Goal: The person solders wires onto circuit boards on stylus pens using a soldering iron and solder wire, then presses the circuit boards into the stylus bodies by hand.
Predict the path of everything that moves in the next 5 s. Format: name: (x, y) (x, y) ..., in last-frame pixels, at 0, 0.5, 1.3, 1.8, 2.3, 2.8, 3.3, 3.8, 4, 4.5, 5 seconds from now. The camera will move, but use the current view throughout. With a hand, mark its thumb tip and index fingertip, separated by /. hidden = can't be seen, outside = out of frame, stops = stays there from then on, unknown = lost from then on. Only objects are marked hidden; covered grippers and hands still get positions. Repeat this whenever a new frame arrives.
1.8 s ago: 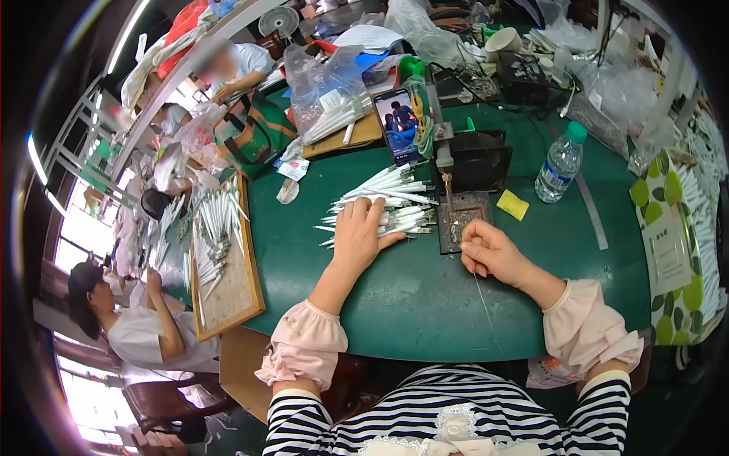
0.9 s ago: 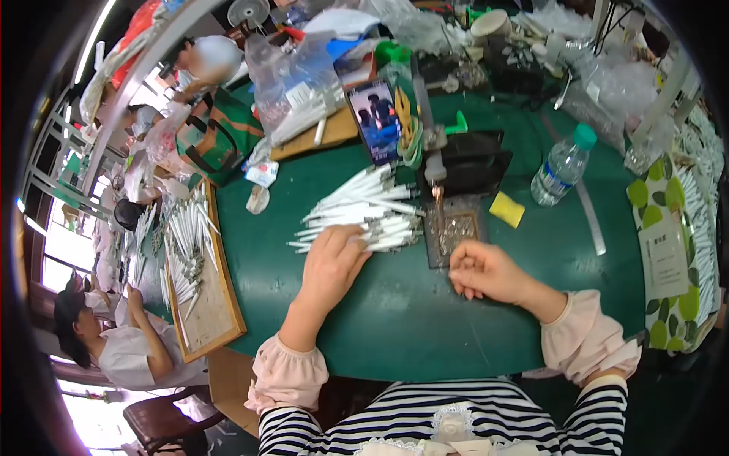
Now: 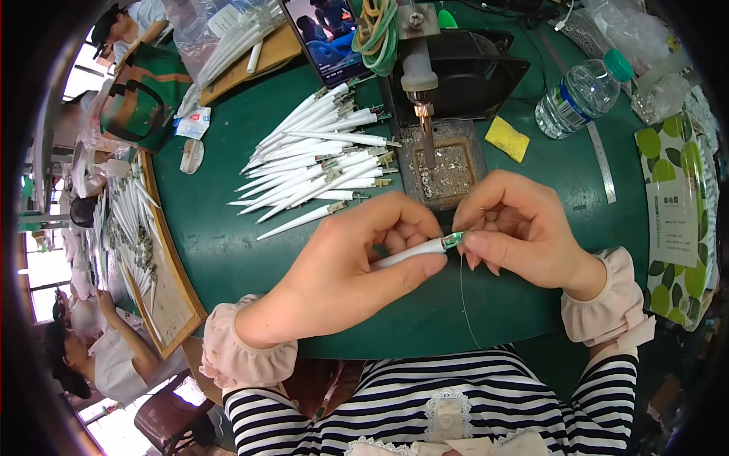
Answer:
thin solder wire: (462, 294) (471, 277) (444, 260) (444, 255) (444, 254) (471, 260) (465, 262) (444, 271) (443, 267) (443, 263) (452, 255)
white stylus with circuit board: (415, 251) (415, 218) (413, 192) (409, 191) (409, 190) (386, 247) (400, 266) stops
white stylus with circuit board: (302, 220) (302, 220) (302, 220) (302, 220) (302, 220) (302, 220) (348, 216) (406, 213) (401, 213) (410, 205) (410, 193)
left hand: (431, 264)/(430, 242) (422, 224)/(414, 219) (422, 190)/(416, 188) (415, 184)/(410, 187) (416, 184)/(411, 185) (427, 248)/(421, 236) (341, 213)/(341, 206) (416, 225)/(411, 204) (417, 229)/(414, 209) (424, 213)/(418, 206) (424, 195)/(418, 194)
right hand: (471, 242)/(463, 225) (467, 200)/(468, 194) (449, 184)/(457, 185) (449, 187)/(456, 185) (454, 179)/(458, 182) (465, 168)/(467, 174) (453, 187)/(457, 189) (443, 211)/(442, 200) (444, 210)/(443, 198) (457, 189)/(457, 185) (452, 189)/(460, 185)

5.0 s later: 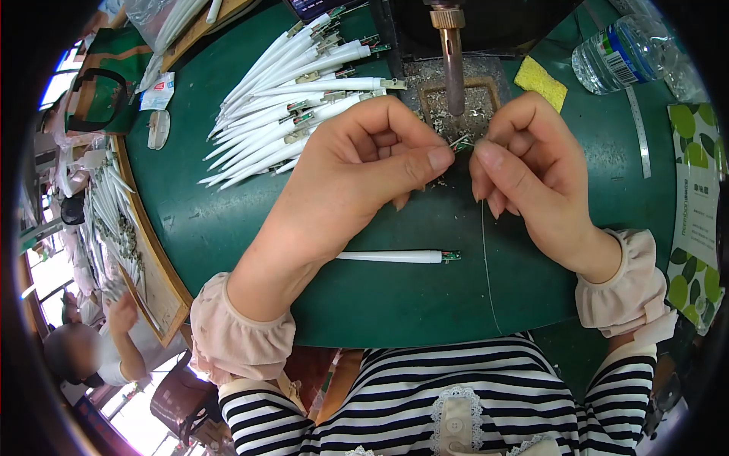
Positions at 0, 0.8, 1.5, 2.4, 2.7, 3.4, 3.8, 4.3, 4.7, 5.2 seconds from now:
thin solder wire: (484, 245) (489, 241) (493, 247) (489, 248) (481, 238) (473, 238) (481, 235) (503, 242) (497, 247) (492, 253)
white stylus with circuit board: (431, 160) (397, 190) (416, 162) (421, 163) (424, 160) (427, 160) (423, 159) (387, 226) (406, 223) (406, 223)
white stylus with circuit board: hidden hidden hidden hidden hidden hidden hidden (350, 141) (396, 134) (436, 180)
left hand: (445, 156)/(434, 153) (431, 146)/(427, 148) (432, 144)/(430, 143) (440, 145)/(433, 142) (437, 140)/(434, 140) (437, 139)/(431, 132) (430, 140)/(427, 136) (443, 232)/(448, 219) (393, 140)/(396, 115) (447, 191)/(438, 173)
right hand: (488, 148)/(497, 141) (483, 153)/(491, 131) (484, 161)/(471, 129) (486, 165)/(476, 134) (497, 143)/(492, 130) (486, 142)/(484, 132) (499, 126)/(493, 129) (499, 133)/(502, 136) (489, 145)/(488, 135) (483, 166)/(478, 145)

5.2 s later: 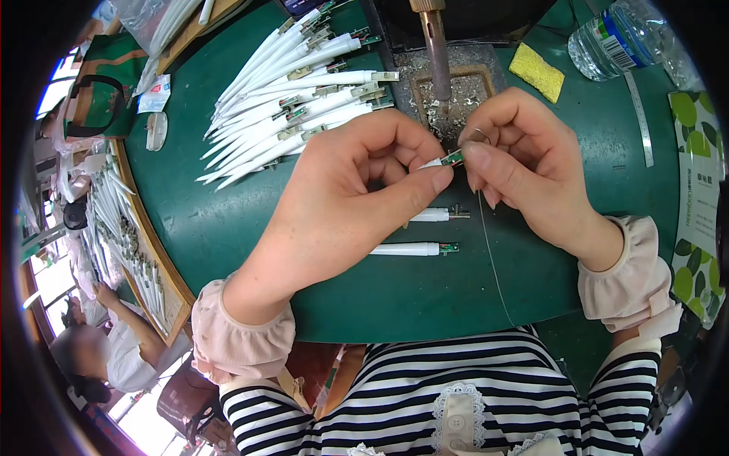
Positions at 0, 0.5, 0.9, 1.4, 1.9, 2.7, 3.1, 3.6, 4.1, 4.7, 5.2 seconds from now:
thin solder wire: (487, 243) (486, 244) (485, 238) (478, 228) (475, 228) (468, 225) (482, 224) (505, 239) (501, 239) (492, 248) (480, 251)
white stylus with circuit board: (426, 169) (425, 168) (424, 156) (419, 147) (418, 149) (416, 145) (413, 148) (404, 187) (406, 198) (386, 205) (386, 205)
white stylus with circuit board: hidden hidden hidden hidden hidden hidden hidden hidden hidden (349, 153) (408, 185)
left hand: (439, 180)/(430, 162) (438, 180)/(433, 162) (434, 157)/(434, 150) (432, 137)/(429, 136) (431, 139)/(427, 134) (429, 128)/(426, 128) (423, 133)/(423, 135) (430, 184)/(428, 178) (413, 205)/(413, 183) (347, 173)/(350, 140) (428, 198)/(424, 171)
right hand: (475, 152)/(470, 132) (471, 161)/(468, 128) (492, 130)/(483, 119) (475, 132)/(485, 126) (480, 132)/(489, 122) (473, 128)/(475, 117) (489, 108)/(488, 108) (501, 106)/(496, 118) (491, 120)/(494, 124) (480, 146)/(479, 132) (471, 161)/(469, 150)

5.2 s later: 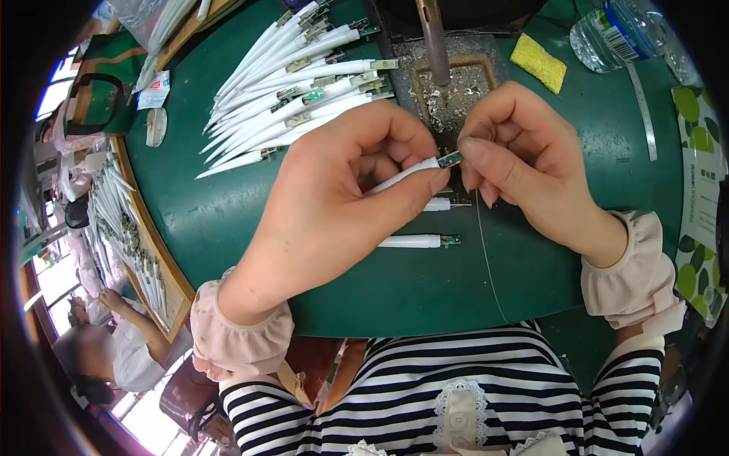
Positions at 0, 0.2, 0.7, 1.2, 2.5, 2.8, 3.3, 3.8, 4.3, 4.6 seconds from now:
thin solder wire: (482, 242) (481, 238) (492, 236) (489, 225) (489, 231) (491, 232) (471, 219) (472, 218) (504, 230) (506, 236)
white stylus with circuit board: (408, 174) (406, 171) (418, 153) (415, 145) (408, 135) (412, 135) (412, 132) (413, 132) (416, 177) (383, 233)
left hand: (428, 187)/(424, 160) (432, 177)/(427, 157) (433, 145)/(423, 142) (427, 131)/(422, 131) (423, 119)/(418, 120) (425, 120)/(421, 123) (424, 113)/(420, 118) (425, 106)/(419, 117) (440, 181)/(436, 169) (446, 227)/(446, 216)
right hand: (472, 149)/(470, 138) (482, 133)/(475, 125) (491, 122)/(495, 126) (476, 128)/(485, 121) (474, 143)/(462, 102) (476, 141)/(466, 99) (473, 112)/(473, 106) (479, 103)/(477, 99) (493, 104)/(496, 109) (493, 110)/(501, 112)

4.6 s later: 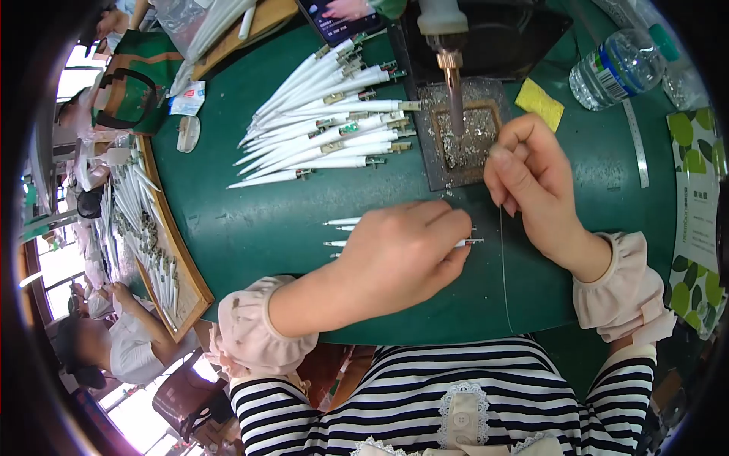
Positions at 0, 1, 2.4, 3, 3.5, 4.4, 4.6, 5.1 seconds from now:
thin solder wire: (502, 253) (502, 260) (491, 259) (488, 256) (484, 245) (477, 242) (478, 243) (485, 244)
white stylus with circuit board: hidden hidden (430, 191) (434, 199) (426, 189) (413, 202) stops
left hand: (454, 246)/(455, 237) (358, 133)/(358, 117) (444, 186)/(435, 181) (446, 188)/(441, 190) (444, 168)/(441, 169) (443, 154)/(446, 157) (442, 151)/(447, 154) (439, 160)/(449, 157)
right hand: (495, 153)/(502, 154) (487, 168)/(494, 169) (479, 194)/(476, 178) (474, 187)/(472, 163) (491, 161)/(488, 150) (479, 156)/(480, 153) (482, 148)/(484, 153) (486, 164)/(486, 152)

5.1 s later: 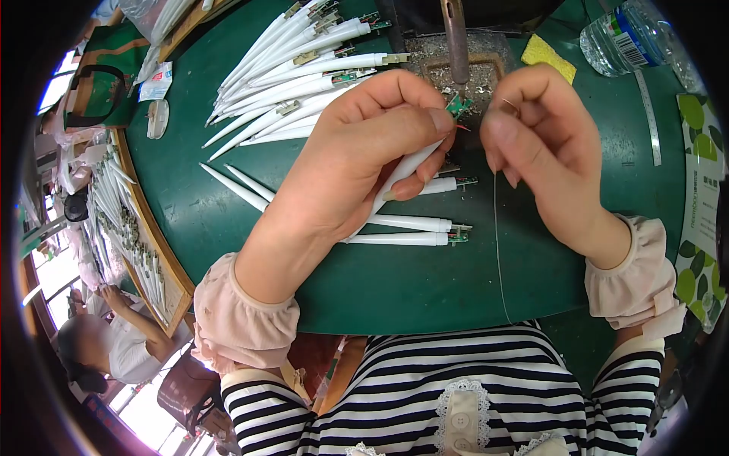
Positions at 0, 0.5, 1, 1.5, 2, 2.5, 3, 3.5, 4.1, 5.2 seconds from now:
thin solder wire: (497, 226) (499, 228) (492, 232) (504, 225) (504, 224) (508, 221) (510, 226) (509, 227) (494, 273) (495, 262)
white stylus with circuit board: (406, 168) (406, 186) (425, 147) (431, 136) (432, 139) (438, 203) (397, 208) stops
white stylus with circuit board: (238, 189) (238, 189) (238, 189) (238, 189) (238, 189) (238, 189) (200, 177) (264, 171) stops
white stylus with circuit board: (255, 186) (255, 186) (255, 186) (255, 186) (255, 186) (255, 186) (272, 206) (325, 202) (444, 197) (427, 169)
left hand: (434, 117)/(447, 114) (452, 133)/(453, 133) (443, 129)/(440, 127) (443, 118)/(443, 116) (446, 122)/(446, 120) (458, 203)/(465, 192) (266, 227)/(279, 195) (250, 172)/(251, 159) (458, 212)/(445, 163) (450, 177)/(442, 162)
right hand: (497, 122)/(496, 108) (486, 139)/(491, 118) (488, 124)/(484, 103) (500, 117)/(504, 108) (509, 111)/(510, 100) (508, 109)/(511, 98) (500, 114)/(508, 109) (496, 115)/(505, 110) (480, 185)/(476, 160) (485, 177)/(488, 164)

